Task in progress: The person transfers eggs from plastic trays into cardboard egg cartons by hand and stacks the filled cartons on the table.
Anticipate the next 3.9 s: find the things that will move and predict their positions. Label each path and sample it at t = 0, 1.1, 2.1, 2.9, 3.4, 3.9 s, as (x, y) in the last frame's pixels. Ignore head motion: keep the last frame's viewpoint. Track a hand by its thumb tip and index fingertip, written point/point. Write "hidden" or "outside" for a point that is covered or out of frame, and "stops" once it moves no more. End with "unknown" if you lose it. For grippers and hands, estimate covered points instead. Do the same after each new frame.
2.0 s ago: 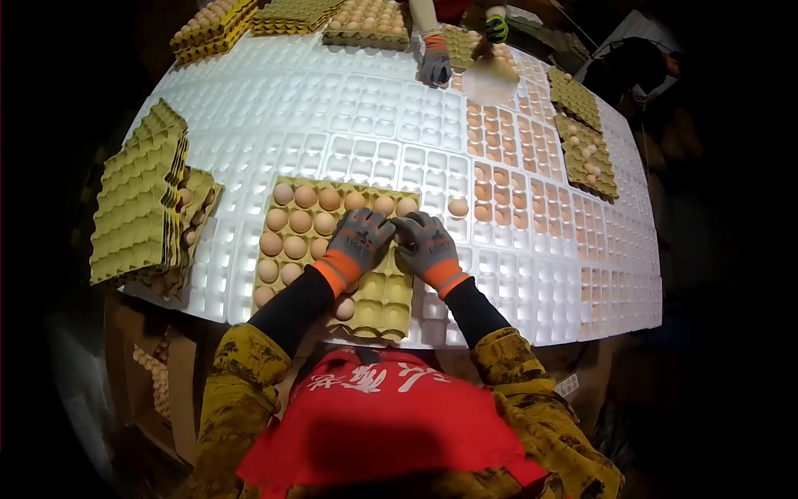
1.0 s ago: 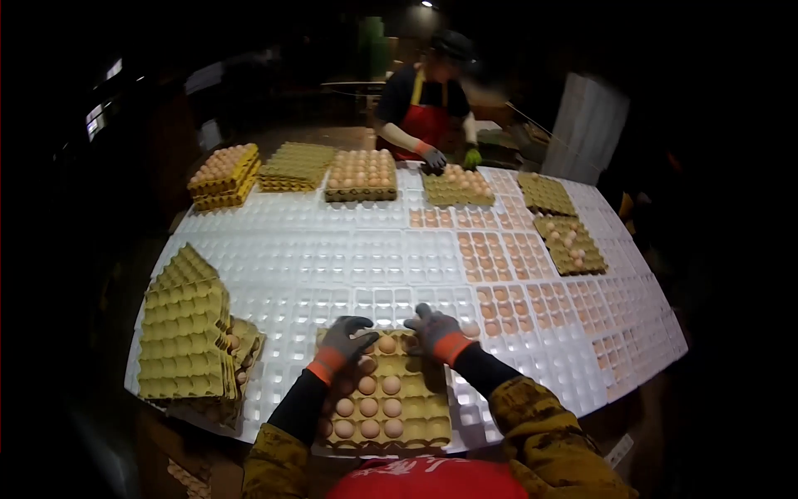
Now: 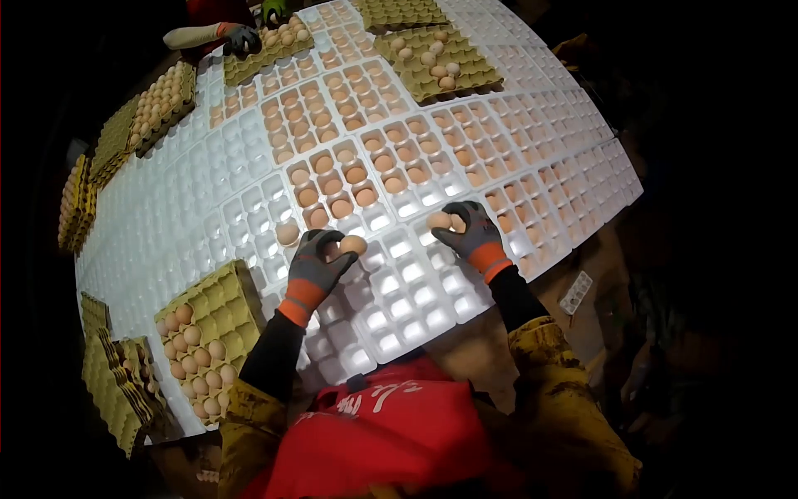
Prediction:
brown egg: (227, 400) (227, 400) (227, 400) (227, 400) (206, 404) hidden
brown egg: (353, 246) (377, 218) stops
left hand: (352, 258)/(340, 241) (330, 242)/(327, 222) (270, 347)/(263, 323) (191, 419)/(180, 405) (204, 418)/(195, 402) (216, 393)/(211, 384)
right hand: (434, 234)/(447, 213) (392, 202)/(386, 182) (303, 266)/(301, 244) (255, 411)/(242, 393) (226, 399)/(219, 379) (224, 378)/(221, 362)

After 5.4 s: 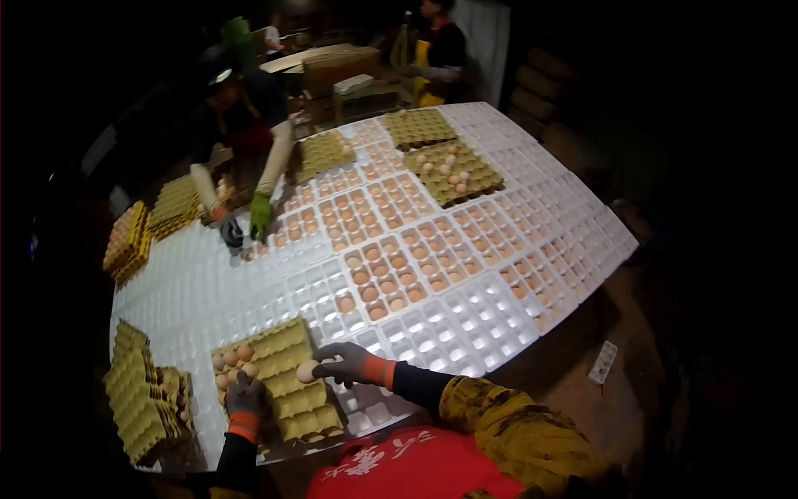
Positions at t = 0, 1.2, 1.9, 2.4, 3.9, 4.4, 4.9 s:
brown egg: (230, 357) (230, 357) (230, 357) (230, 357) hidden (322, 366) (469, 313)
brown egg: (240, 395) (240, 395) (240, 395) (240, 395) (240, 395) (235, 376) (436, 340)
brown egg: (249, 371) (438, 333) (433, 313) stops
brown egg: (308, 371) (484, 307) (455, 302) stops
brown egg: (246, 415) (246, 415) (246, 415) (246, 415) (219, 407) hidden hidden
brown egg: (253, 434) (253, 434) (253, 434) (253, 434) (208, 401) hidden hidden
left hand: (264, 396)/(257, 390) (445, 338)/(431, 327) (401, 321)/(395, 305) (372, 343)/(362, 326) (231, 418)/(218, 398) (237, 401)/(231, 383) (440, 336)/(430, 319)
right hand: (316, 372)/(316, 364) (489, 310)/(493, 299) (484, 277)/(479, 265) (444, 291)/(438, 276) (228, 361)/(232, 350) (324, 367)/(325, 358) (469, 322)/(476, 305)

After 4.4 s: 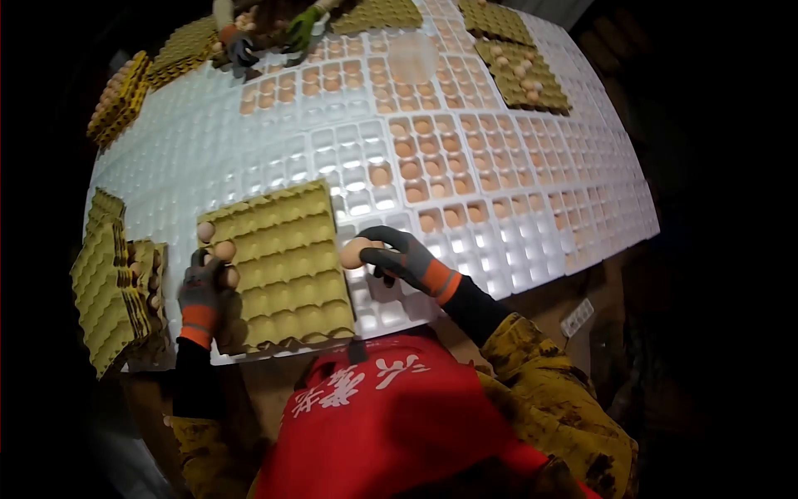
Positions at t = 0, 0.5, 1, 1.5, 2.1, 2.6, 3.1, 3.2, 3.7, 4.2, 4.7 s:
pale egg: (206, 231) (206, 231) (206, 231) (206, 231) (206, 231) (206, 231) (206, 231) (206, 231) (235, 216) (514, 247) hidden
brown egg: (355, 253) (517, 228) (509, 230) stops
brown egg: (206, 258) (206, 258) (206, 258) (206, 258) (206, 258) (206, 258) (203, 202) (206, 203) (242, 233) hidden hidden
brown egg: (225, 251) (225, 251) (225, 251) (225, 251) (225, 251) (223, 226) (226, 209) (227, 209) (267, 234) hidden hidden
brown egg: (209, 282) (209, 282) (209, 282) (209, 282) (209, 282) (209, 282) (209, 282) (209, 282) (209, 282) (196, 276) (473, 264)
brown egg: (224, 251) (467, 243) (454, 243) stops
light brown egg: (214, 308) (214, 308) (214, 308) (214, 308) (214, 308) (214, 308) (185, 313) (167, 312) (191, 275) hidden hidden
brown egg: (223, 333) (223, 333) (223, 333) (223, 333) (219, 335) (195, 350) (188, 342) (174, 337) hidden hidden hidden
left hand: (225, 286)/(220, 263) (491, 244)/(486, 222) (443, 240)/(441, 215) (421, 259)/(420, 237) (232, 338)/(205, 329) (186, 338)/(188, 328) (175, 325)/(177, 302) (163, 323)/(160, 298) (203, 299)/(195, 273) (195, 286)/(183, 264) (480, 274)/(475, 249)
right hand: (362, 256)/(358, 241) (515, 237)/(526, 221) (548, 213)/(550, 199) (469, 244)/(471, 220) (272, 251)/(258, 226) (200, 239)/(192, 223) (193, 213)/(188, 196) (189, 220)/(192, 208) (229, 217)/(230, 223) (520, 253)/(515, 246) (558, 240)/(561, 228)

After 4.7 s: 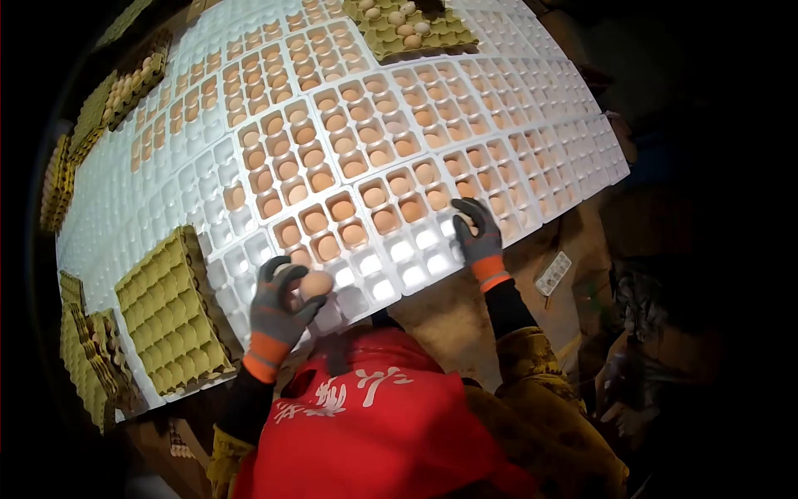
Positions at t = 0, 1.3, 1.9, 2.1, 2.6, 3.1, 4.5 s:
yellow-green cardboard egg tray: (172, 312) (172, 312) (152, 323) (64, 362) (82, 397) hidden hidden
left hand: (319, 300)/(304, 271) (352, 286)/(344, 258) (139, 374)/(138, 366) (101, 428)/(93, 415) (108, 413)/(105, 415) unknown
right hand: (455, 220)/(457, 203) (431, 237)/(422, 225) (202, 339)/(199, 296) (88, 346)/(75, 311) (57, 312)/(56, 308) (77, 277)/(79, 270) unknown

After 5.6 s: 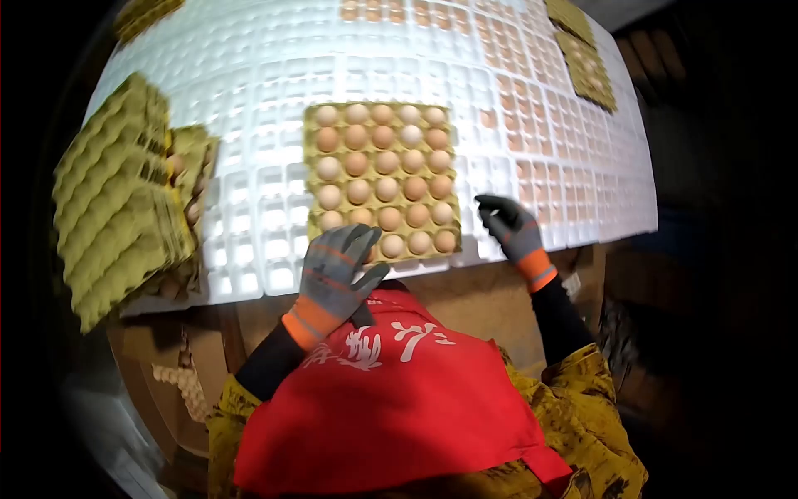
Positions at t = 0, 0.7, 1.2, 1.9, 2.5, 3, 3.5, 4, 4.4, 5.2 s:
brown egg: (444, 241) (484, 225) (491, 202) hidden hidden hidden hidden hidden hidden hidden
brown egg: (419, 243) (405, 208) hidden hidden hidden hidden hidden hidden hidden hidden
brown egg: (441, 213) (452, 215) (479, 190) hidden hidden hidden hidden hidden hidden hidden
brown egg: (416, 216) (416, 216) (387, 198) hidden hidden hidden hidden hidden hidden hidden
brown egg: (440, 186) (440, 186) (440, 186) (578, 245) (572, 233) stops
brown egg: (415, 188) (415, 188) (415, 188) (520, 227) (556, 235) stops
light brown egg: (387, 188) (387, 188) (387, 188) (387, 188) (387, 188) (387, 188) (387, 188) (387, 188) (387, 188) (506, 236)
brown egg: (436, 138) (436, 138) (436, 138) (436, 138) (436, 138) (436, 138) (436, 138) (437, 138) (437, 138) (514, 247)
left hand: (380, 268)/(378, 229) (422, 213)/(420, 190) (421, 181)/(420, 167) (531, 237)/(529, 216) (558, 245)/(563, 226) (544, 238)/(554, 218) (401, 262)/(405, 246) (392, 231)/(398, 211) (388, 194)/(387, 155) (506, 246)/(509, 223)
right hand: (483, 215)/(480, 201) (463, 225)/(464, 205) (473, 198)/(474, 174) (578, 254)/(587, 240) (597, 229)/(600, 217) (592, 212)/(596, 198) (443, 171)/(438, 146) (421, 170)/(425, 147) (445, 154)/(445, 127) (520, 255)/(526, 235)

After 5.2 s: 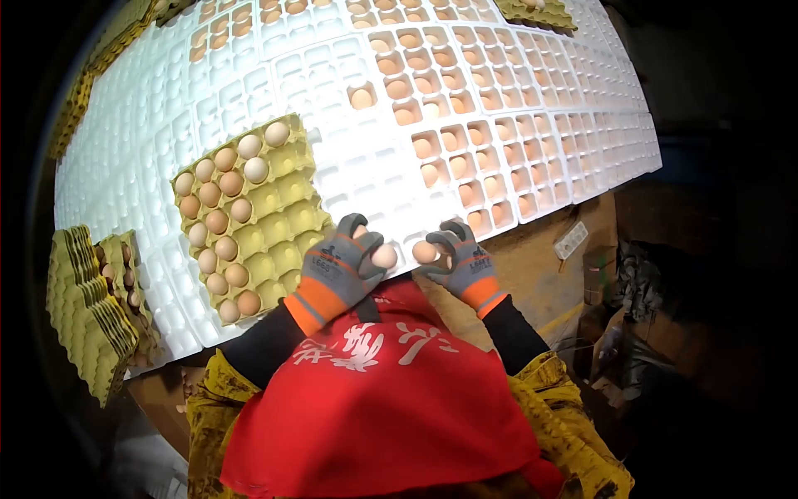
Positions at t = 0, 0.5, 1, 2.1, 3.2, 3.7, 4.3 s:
brown egg: (241, 210) (241, 210) (241, 210) (223, 213) hidden hidden hidden
pale egg: (256, 170) (256, 170) (256, 170) (253, 170) (290, 71) hidden hidden
pale egg: (249, 146) (249, 146) (249, 146) (249, 146) (257, 71) (268, 28) hidden
brown egg: (226, 158) (226, 158) (226, 158) (226, 158) (210, 130) (241, 44) hidden
left hand: (379, 273)/(379, 242) (415, 229)/(413, 205) (380, 180)/(368, 149) (220, 220)/(215, 203) (208, 138)/(203, 122) (228, 45)/(225, 36) (156, 177)/(157, 152)
right hand: (427, 265)/(432, 237) (466, 189)/(454, 172) (419, 179)/(414, 155) (250, 185)/(247, 156) (255, 81)/(266, 64) (291, 4)/(290, 4) (250, 145)/(239, 120)

